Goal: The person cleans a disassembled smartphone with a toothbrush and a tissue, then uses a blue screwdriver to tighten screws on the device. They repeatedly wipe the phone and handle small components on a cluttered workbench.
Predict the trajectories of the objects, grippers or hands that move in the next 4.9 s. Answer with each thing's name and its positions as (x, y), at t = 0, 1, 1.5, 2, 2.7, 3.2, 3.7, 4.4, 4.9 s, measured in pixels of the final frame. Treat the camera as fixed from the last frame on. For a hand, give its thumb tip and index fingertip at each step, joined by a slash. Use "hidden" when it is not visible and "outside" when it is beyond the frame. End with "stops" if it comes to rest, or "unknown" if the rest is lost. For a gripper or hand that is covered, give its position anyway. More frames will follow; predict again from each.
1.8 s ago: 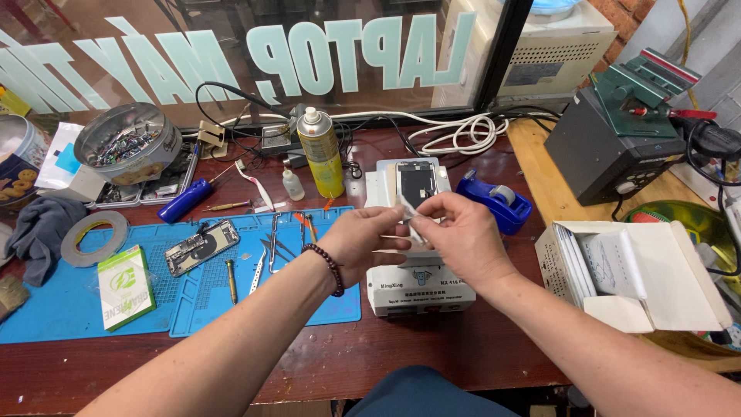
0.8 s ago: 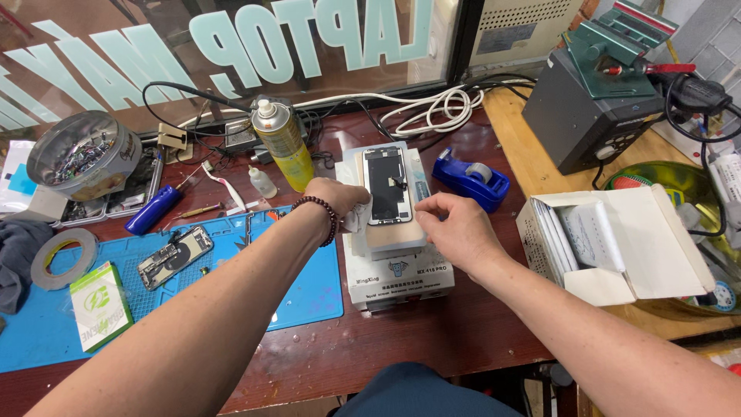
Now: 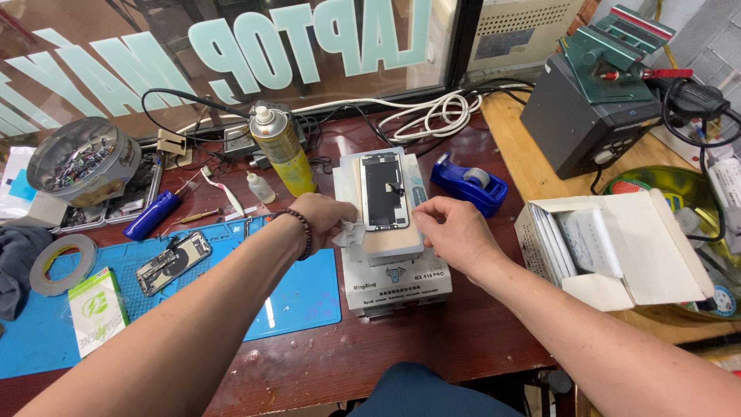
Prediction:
white tissue: (348, 234) (311, 253) (311, 254) (317, 253) (321, 256) (313, 257) (316, 251) (313, 248) (339, 187)
left hand: (356, 217)/(349, 217) (321, 220)/(318, 234) (321, 220)/(320, 235) (326, 221)/(326, 235) (329, 225)/(330, 238) (322, 226)/(321, 241) (324, 220)/(325, 233) (333, 221)/(330, 228) (354, 165)/(357, 167)
right hand: (416, 217)/(412, 219) (482, 232)/(489, 216) (483, 234)/(488, 217) (484, 236)/(489, 221) (450, 222)/(464, 198) (453, 223)/(463, 205) (456, 219)/(465, 207) (469, 156)/(469, 165) (364, 148)/(377, 172)

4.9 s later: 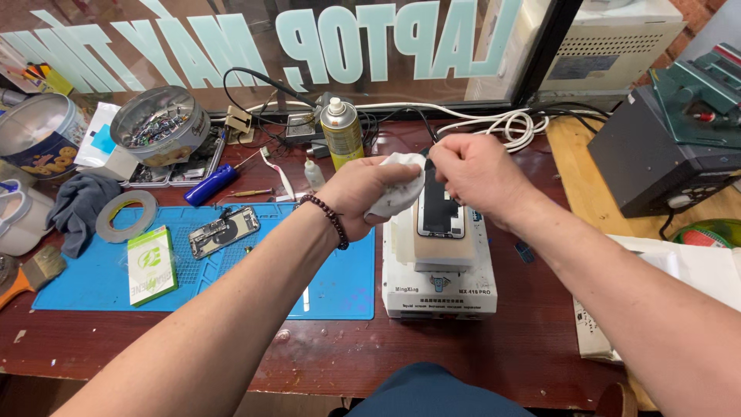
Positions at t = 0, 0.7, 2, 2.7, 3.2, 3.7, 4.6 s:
white tissue: (397, 188) (397, 203) (459, 206) (492, 241) (476, 243) stops
small dark pry blade: hidden (389, 205) (435, 195) (413, 194) (412, 199) stops
left hand: (417, 168)/(418, 170) (365, 159)/(395, 184) (424, 191)/(428, 196) (408, 194)/(406, 196) (409, 202)/(403, 201) stops
right hand: (429, 153)/(438, 178) (397, 197)/(396, 199) (466, 183)/(459, 171) (491, 206)/(484, 210) (476, 210)/(468, 211) (478, 208)/(467, 211) (481, 207)/(470, 214)

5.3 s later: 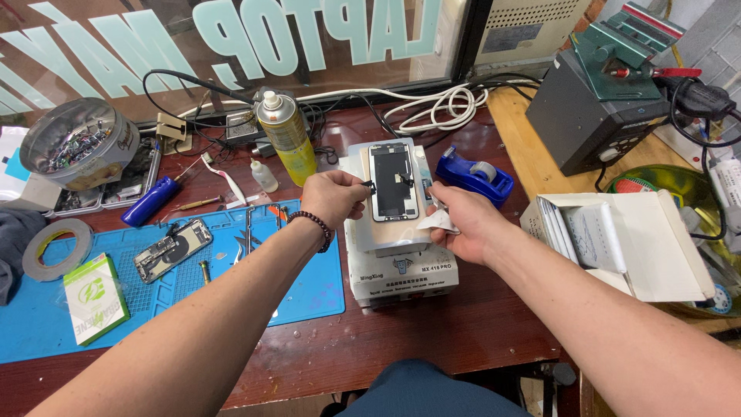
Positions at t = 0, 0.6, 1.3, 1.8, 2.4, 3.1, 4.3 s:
white tissue: (437, 220) (437, 220) (437, 220) (437, 220) (437, 221) (437, 220) (469, 197)
small dark pry blade: (368, 185) (368, 187) (368, 186) (369, 188) (368, 185) (369, 187) (356, 176)
left hand: (368, 190)/(362, 191) (366, 191)/(362, 192) (367, 190)/(364, 191) (367, 193)/(362, 195) (366, 189)/(363, 191) (368, 191)/(363, 192) (356, 182)/(350, 181)
right hand: (435, 184)/(426, 194) (436, 182)/(426, 194) (440, 179)/(426, 194) (442, 179)/(427, 193) (442, 179)/(428, 194) (442, 179)/(428, 194) (467, 150)/(457, 163)

